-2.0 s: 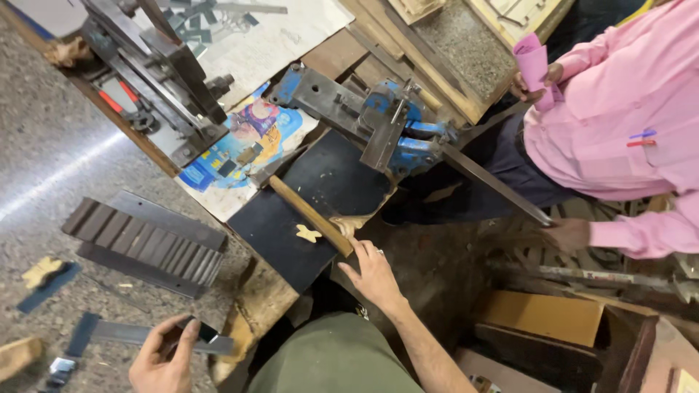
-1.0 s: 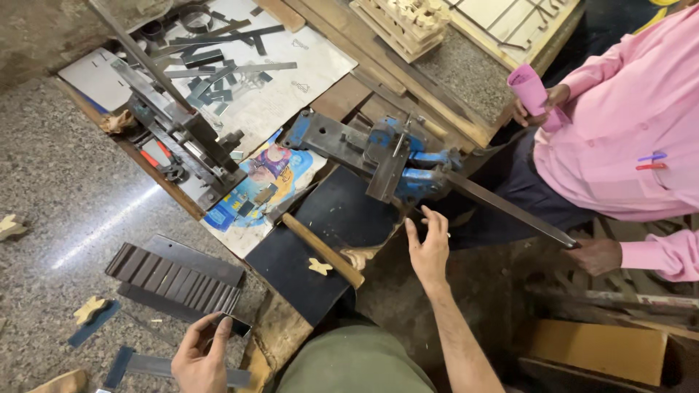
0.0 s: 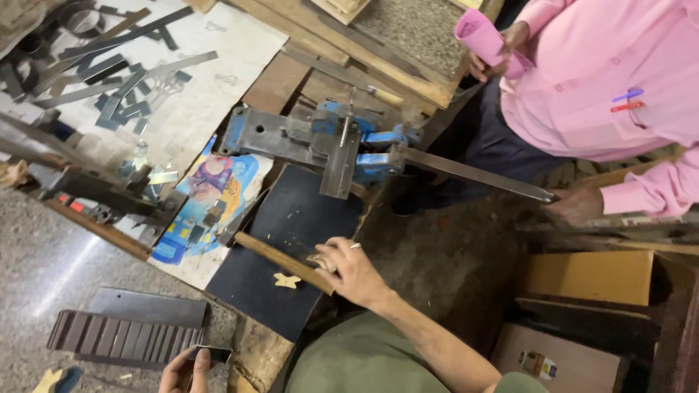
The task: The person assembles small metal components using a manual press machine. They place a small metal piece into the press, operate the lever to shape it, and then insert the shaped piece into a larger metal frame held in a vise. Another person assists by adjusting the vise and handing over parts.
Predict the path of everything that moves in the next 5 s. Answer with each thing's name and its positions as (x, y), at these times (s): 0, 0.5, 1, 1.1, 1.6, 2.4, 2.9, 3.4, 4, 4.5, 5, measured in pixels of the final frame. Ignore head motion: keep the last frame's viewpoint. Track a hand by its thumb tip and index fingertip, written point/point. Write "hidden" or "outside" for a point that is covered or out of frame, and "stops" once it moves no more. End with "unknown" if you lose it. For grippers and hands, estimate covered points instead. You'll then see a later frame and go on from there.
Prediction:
small bent dark metal strip: (216, 354) (216, 334) (208, 340) (205, 341) (169, 381) (179, 375) (181, 377) (179, 376) (183, 358) (195, 355) (180, 354)
long steel press lever: (478, 176) (478, 176) (478, 176) (478, 176) (478, 176) (478, 176) (478, 176) (478, 176) (445, 227) (446, 200) (386, 235)
left hand: (204, 356)/(194, 352) (205, 333)/(197, 328) (196, 336)/(189, 329) (193, 341)/(185, 334) (156, 377)/(147, 370) (167, 372)/(158, 365) (170, 372)/(161, 366) (166, 369)/(160, 360) (175, 350)/(170, 341) (187, 348)/(182, 338) (169, 355)/(163, 346)
right hand: (318, 271)/(320, 246) (415, 217)/(425, 204) (331, 285)/(332, 277) (358, 255)/(357, 249) (356, 223)/(354, 208) (359, 231)/(360, 224) (356, 232)/(355, 222) (359, 240)/(359, 222) (475, 277)/(492, 267) (505, 243)/(519, 247) (429, 259)/(436, 255)

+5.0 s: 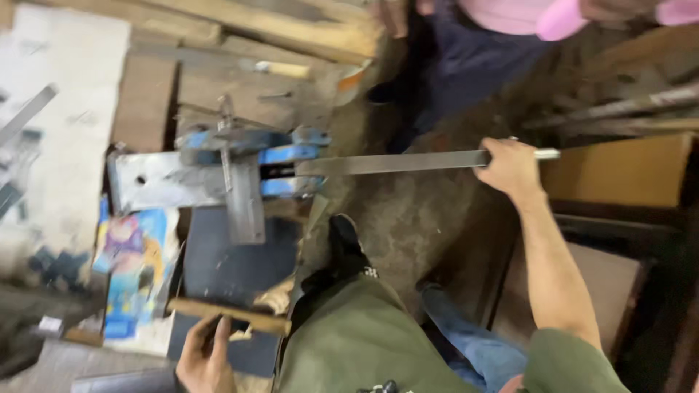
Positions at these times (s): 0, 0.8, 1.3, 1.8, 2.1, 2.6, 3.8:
small bent dark metal strip: (237, 324) (248, 315) (247, 315) (256, 321) (246, 328) (216, 343) (222, 332)
long steel press lever: (421, 162) (441, 175) (452, 185) stops
left hand: (226, 329)/(219, 321) (233, 319)/(228, 309) (233, 314)/(224, 306) (244, 322)/(237, 311) (233, 331)/(225, 322) (202, 344)/(195, 337) (209, 331)/(204, 325)
right hand: (479, 168)/(486, 161) (478, 188)/(496, 152) (475, 202)/(445, 199) (400, 289)/(407, 292) (391, 229)/(397, 229) (372, 257)/(376, 250) (362, 238)/(363, 239)

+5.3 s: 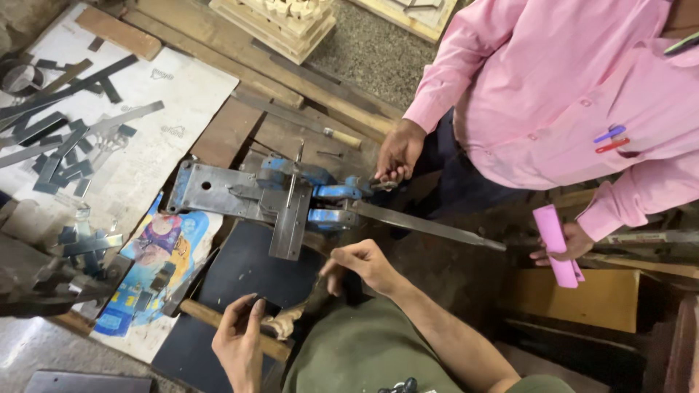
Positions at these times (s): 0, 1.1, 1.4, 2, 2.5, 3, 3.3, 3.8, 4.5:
small bent dark metal strip: (270, 307) (269, 312) (267, 310) (283, 283) (286, 289) (284, 287) stops
left hand: (258, 301)/(253, 294) (258, 308)/(253, 303) (256, 310)/(251, 305) (270, 285)/(263, 278) (275, 287)/(265, 278) (274, 288)/(267, 278) (273, 286)/(266, 276) stops
right hand: (334, 251)/(323, 271) (306, 267)/(301, 267) (302, 239)/(295, 236) (306, 293)/(297, 280) (299, 292)/(295, 283) (294, 293)/(297, 289) stops

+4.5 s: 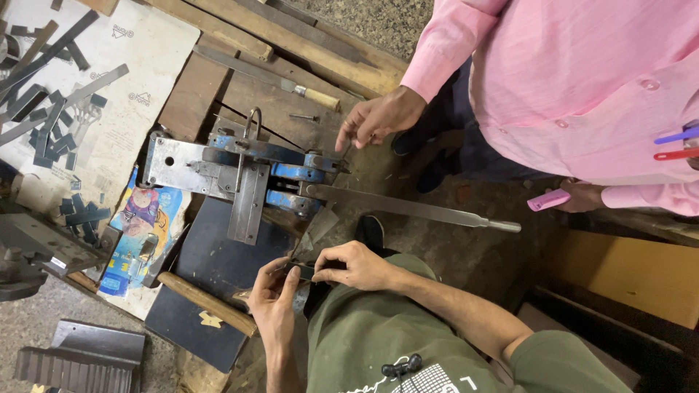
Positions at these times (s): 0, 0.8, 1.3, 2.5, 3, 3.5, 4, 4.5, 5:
small bent dark metal strip: (305, 271) (306, 270) (305, 273) (308, 270) (307, 275) (325, 276) (329, 278) (326, 284) (330, 276)
left hand: (295, 270)/(287, 258) (297, 270)/(289, 259) (296, 273)/(288, 262) (298, 270)/(290, 259) (298, 274)/(291, 262) (311, 275)/(304, 264) (315, 276)/(308, 265) (311, 278)/(305, 267) (317, 274)/(309, 263)
right hand: (316, 279)/(318, 274) (317, 279)/(318, 275) (316, 281)/(318, 277) (318, 277)/(320, 273) (319, 281)/(319, 276) (346, 266)/(343, 259) (365, 178)/(366, 167) (381, 157)/(379, 155) (377, 179)/(371, 160)

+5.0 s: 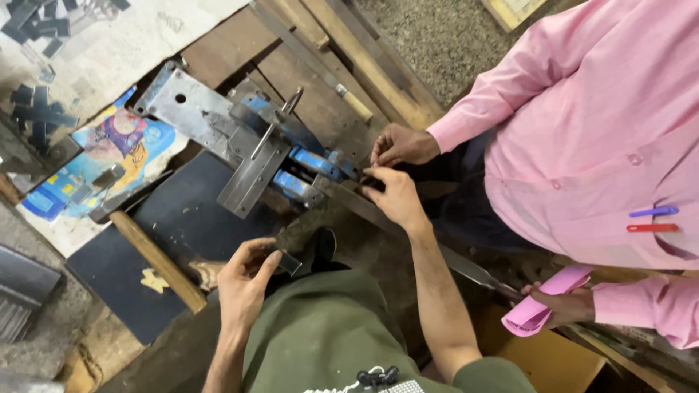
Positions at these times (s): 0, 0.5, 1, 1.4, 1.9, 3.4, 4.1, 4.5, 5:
small bent dark metal strip: (288, 262) (290, 264) (290, 262) (284, 261) (290, 254) (297, 257) (305, 257) stops
long steel press lever: (404, 233) (404, 233) (404, 233) (404, 233) (404, 233) (425, 226) stops
left hand: (277, 255)/(272, 241) (280, 256)/(274, 244) (279, 255)/(275, 242) (275, 254)/(271, 243) (280, 246)/(276, 235) (284, 248)/(280, 237) (295, 249)/(290, 238) stops
right hand: (364, 190)/(366, 172) (362, 178)/(363, 167) (362, 175)/(362, 163) (386, 189)/(388, 177) (382, 193)/(384, 183) (422, 245)/(432, 243) (383, 180)/(369, 186) (380, 181)/(371, 185) (376, 183)/(367, 187)

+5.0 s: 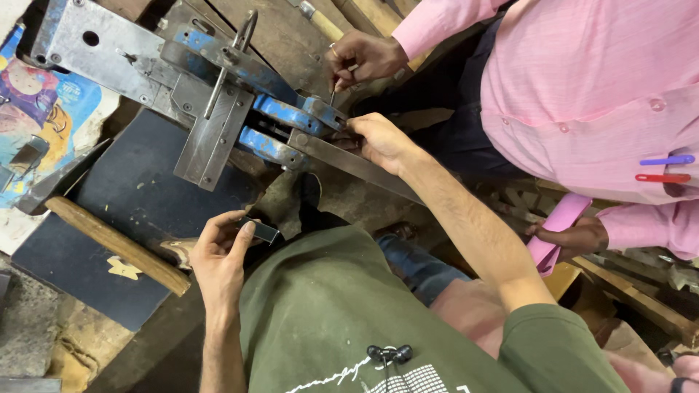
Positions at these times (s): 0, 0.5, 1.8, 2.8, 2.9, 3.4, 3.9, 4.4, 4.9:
right hand: (346, 123)/(335, 130) (347, 131)/(337, 135) (364, 140)/(356, 139) (351, 133)/(345, 120) (351, 130)/(347, 121) (351, 136)/(349, 134) (357, 145)/(355, 144) (370, 147)/(368, 142) (335, 149)/(334, 140)

